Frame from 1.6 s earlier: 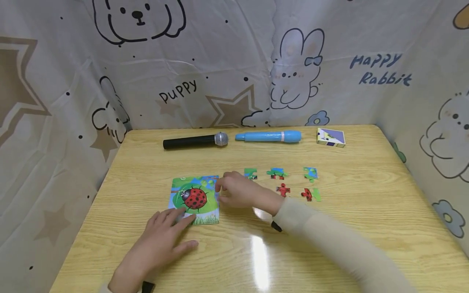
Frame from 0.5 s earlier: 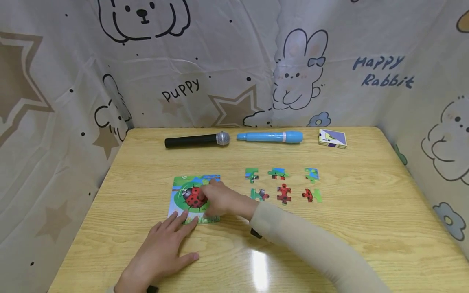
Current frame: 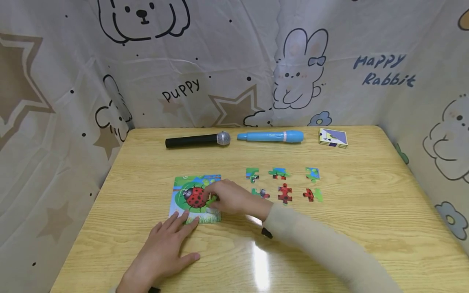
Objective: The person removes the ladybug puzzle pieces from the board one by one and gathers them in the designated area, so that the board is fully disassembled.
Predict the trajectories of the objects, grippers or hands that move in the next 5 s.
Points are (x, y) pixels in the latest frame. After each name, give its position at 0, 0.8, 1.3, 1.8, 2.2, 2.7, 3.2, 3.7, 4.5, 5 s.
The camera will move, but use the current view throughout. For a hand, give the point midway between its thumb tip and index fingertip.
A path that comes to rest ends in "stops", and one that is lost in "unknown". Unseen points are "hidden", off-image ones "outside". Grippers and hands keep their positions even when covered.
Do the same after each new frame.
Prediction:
light green and white corner puzzle piece: (213, 208) (272, 210) (311, 222) stops
right hand: (207, 203) (270, 205) (305, 217) (308, 215) (297, 209) (265, 202) (221, 201) (195, 211) (196, 212) (200, 208)

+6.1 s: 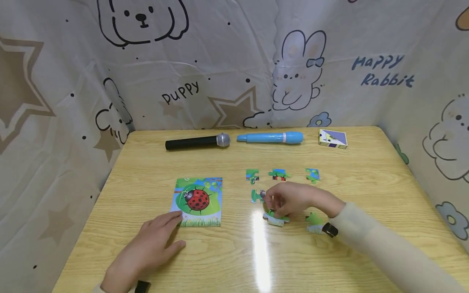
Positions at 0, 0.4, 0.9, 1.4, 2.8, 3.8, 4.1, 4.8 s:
green and white edge puzzle piece: (276, 219) (285, 222) stops
pale blue and dark green corner puzzle piece: (179, 212) (179, 212) (179, 212) (179, 212) (174, 214) (192, 203) (207, 199) (248, 221)
left hand: (186, 227) (186, 224) (185, 221) (176, 203) stops
right hand: (273, 211) (280, 214) (274, 210) (249, 199) (177, 207) (194, 198) (207, 195) (247, 215)

